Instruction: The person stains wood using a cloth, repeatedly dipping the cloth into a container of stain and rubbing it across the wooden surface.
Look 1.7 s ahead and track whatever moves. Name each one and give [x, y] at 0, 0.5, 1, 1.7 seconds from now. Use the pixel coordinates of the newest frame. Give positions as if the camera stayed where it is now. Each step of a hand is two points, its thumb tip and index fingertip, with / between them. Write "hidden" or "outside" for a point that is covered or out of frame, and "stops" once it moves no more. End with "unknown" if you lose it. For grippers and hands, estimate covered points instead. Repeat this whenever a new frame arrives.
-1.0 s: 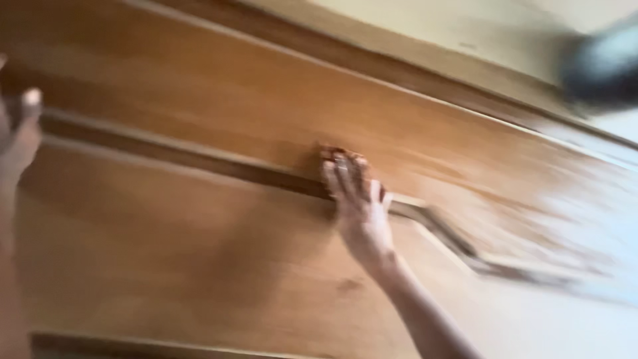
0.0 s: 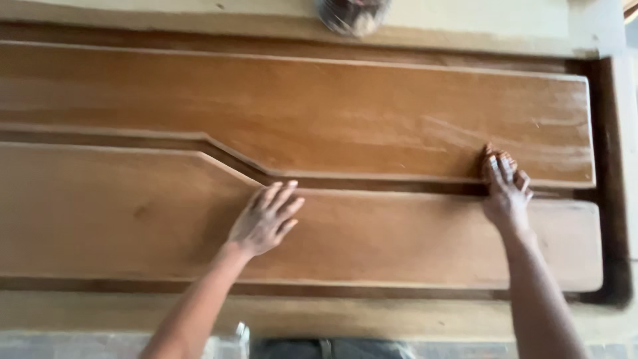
stain-soaked reddish-brown cloth: [495, 158] [542, 175] [613, 186] [575, 73]
left hand: [293, 220]/[295, 197] [380, 242]/[386, 221] [496, 216]/[499, 192] [488, 202]/[485, 185]
right hand: [489, 194]/[487, 158] [540, 216]/[533, 186] [613, 199]/[623, 183] [575, 75]/[585, 67]

